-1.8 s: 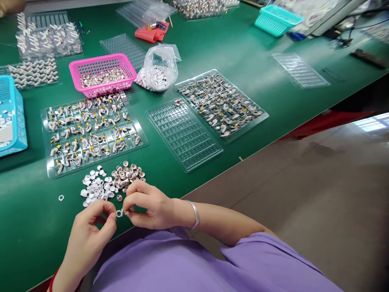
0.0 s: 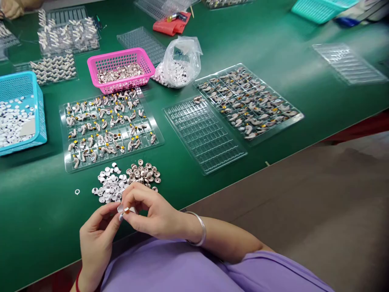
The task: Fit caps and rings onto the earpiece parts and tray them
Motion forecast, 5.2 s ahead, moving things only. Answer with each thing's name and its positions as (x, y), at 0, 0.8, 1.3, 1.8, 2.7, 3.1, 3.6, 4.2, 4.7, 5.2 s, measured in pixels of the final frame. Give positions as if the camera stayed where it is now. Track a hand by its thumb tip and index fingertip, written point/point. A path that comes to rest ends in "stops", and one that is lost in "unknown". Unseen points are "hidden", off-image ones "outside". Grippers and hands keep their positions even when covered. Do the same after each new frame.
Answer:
white earpiece with yellow tab: (126, 210) (128, 204) (130, 206) (131, 207) (130, 212) (142, 203) (161, 187) (151, 192) (147, 199) (145, 201)
small white cap: (120, 209) (121, 211) (120, 210) (124, 211) (123, 212) (137, 206) (156, 189) hidden hidden hidden
small round metallic-rimmed cap: hidden hidden hidden hidden hidden hidden (127, 179) (143, 195) (140, 202) (137, 205)
left hand: (122, 214)/(119, 205) (121, 216)/(117, 207) (120, 216)/(117, 209) (120, 217)/(124, 211) (123, 212)/(111, 208) (135, 211)/(134, 206) (132, 174)/(130, 175) (141, 198)/(136, 193) (139, 209)/(134, 198) (140, 211)/(133, 200)
right hand: (124, 218)/(128, 215) (122, 211)/(129, 206) (125, 212)/(129, 208) (124, 215)/(128, 209) (128, 220)/(128, 215) (141, 206)/(140, 207) (157, 189)/(157, 184) (146, 198)/(147, 193) (145, 205)/(148, 205) (140, 206)/(147, 205)

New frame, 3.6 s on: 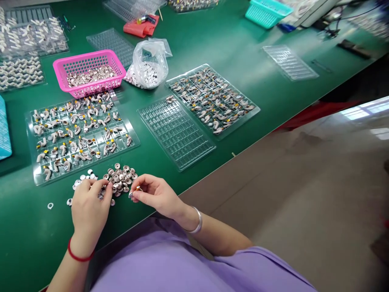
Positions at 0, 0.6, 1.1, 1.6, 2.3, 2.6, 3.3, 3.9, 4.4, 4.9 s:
white earpiece with yellow tab: (136, 193) (125, 200) (123, 207) (120, 209) (118, 212) (117, 212) (118, 214) (115, 219) (116, 221) (113, 216)
small round metallic-rimmed cap: (105, 187) (118, 203) (116, 211) (112, 214) (111, 217) (110, 219) (111, 221) (114, 221) (115, 225) (108, 221)
left hand: (110, 182)/(109, 183) (115, 207)/(112, 202) (115, 219)/(111, 207) (115, 221)/(109, 210) (112, 223)/(104, 215) (111, 224)/(104, 219) (110, 224)/(107, 221) (119, 222)/(115, 212) (121, 228)/(115, 215) (110, 224)/(107, 215)
right hand: (131, 195)/(133, 190) (120, 207)/(121, 201) (118, 214)/(122, 213) (115, 216)/(121, 214) (114, 218)/(119, 218) (109, 225)/(114, 213) (108, 226)/(115, 214) (117, 218)/(109, 219) (117, 225)/(114, 223) (106, 227)/(111, 222)

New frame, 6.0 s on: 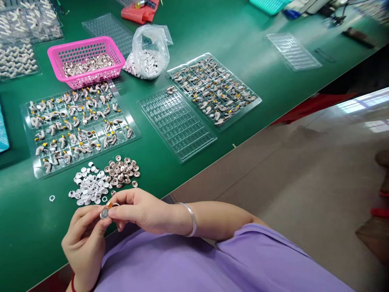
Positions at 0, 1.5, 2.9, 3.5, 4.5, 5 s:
white earpiece with yellow tab: (109, 208) (110, 209) (114, 202) (114, 204) (115, 211) (116, 211)
small round metallic-rimmed cap: (105, 213) hidden (110, 206) (109, 208) (110, 210) (110, 211)
right hand: (105, 215)/(110, 217) (116, 208)/(113, 210) (113, 209)/(118, 206) (113, 209)/(117, 208) (115, 211)/(116, 216) (118, 211)/(119, 217)

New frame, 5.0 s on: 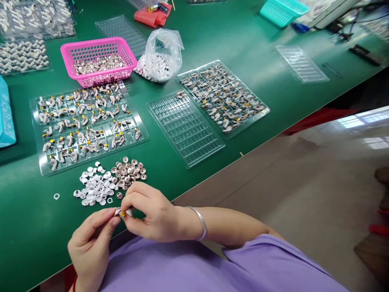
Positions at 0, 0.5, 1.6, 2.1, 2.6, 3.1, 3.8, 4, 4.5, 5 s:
white earpiece with yellow tab: (123, 213) (122, 206) (110, 202) (107, 205) (99, 222) (92, 238) (81, 242) (85, 238) stops
small round metallic-rimmed cap: (117, 213) (117, 209) (106, 205) (104, 210) (96, 227) (84, 239) (80, 234) (81, 234) (85, 231) (82, 229)
left hand: (116, 218)/(113, 212) (115, 215)/(117, 209) (109, 209)/(104, 202) (107, 211)/(103, 208) (100, 228)/(94, 222) (84, 245)/(86, 232) (80, 237)/(86, 231) (79, 239)/(87, 231) (84, 236)/(90, 226) (80, 233)/(87, 225)
right hand: (126, 213)/(127, 220) (120, 210)/(126, 211) (108, 211)/(110, 207) (99, 216)/(107, 215) (94, 232)/(99, 231) (92, 257)/(87, 246) (91, 254)/(88, 245) (85, 290)/(108, 265) outside/(115, 262) (84, 284)/(107, 262)

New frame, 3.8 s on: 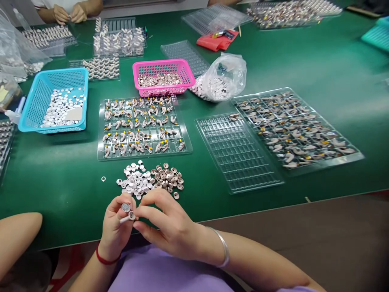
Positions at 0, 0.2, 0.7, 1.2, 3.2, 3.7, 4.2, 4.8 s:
white earpiece with yellow tab: (128, 213) (129, 213) (132, 213) (128, 212) (132, 209) (143, 204) (165, 212) (169, 214)
left hand: (128, 209)/(129, 208) (127, 210)/(130, 208) (130, 210)/(130, 205) (126, 207)/(126, 204) (133, 210)/(127, 200) (138, 208)/(137, 204) (168, 216)/(169, 211) (171, 220)/(169, 213)
right hand: (139, 224)/(136, 217) (134, 249)/(148, 242) (127, 261)/(150, 243) (126, 248)/(143, 240) (127, 253)/(145, 236) (139, 209)/(139, 206) (168, 218)/(159, 217) (164, 222)/(161, 219)

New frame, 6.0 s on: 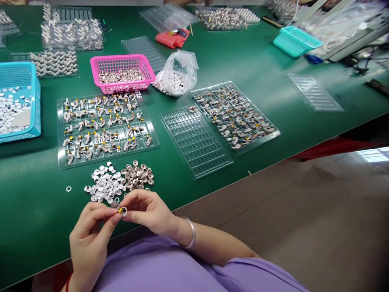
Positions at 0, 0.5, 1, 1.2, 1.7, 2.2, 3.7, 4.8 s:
white earpiece with yellow tab: (122, 211) (120, 210) (128, 216) (124, 211) (125, 218) (128, 219) (126, 215) (124, 213)
left hand: (118, 215)/(117, 214) (114, 211)/(111, 203) (120, 224)/(124, 219) (118, 217)/(120, 209) (117, 220)/(117, 216) (118, 227)/(122, 225) (125, 220)/(120, 211) (122, 216)/(116, 205)
right hand: (122, 221)/(122, 208) (122, 222)/(123, 206) (124, 227)/(123, 210) (125, 232)/(124, 213) (124, 227)/(124, 214) (125, 226)/(124, 215) (129, 222)/(123, 216) (128, 216)/(124, 213)

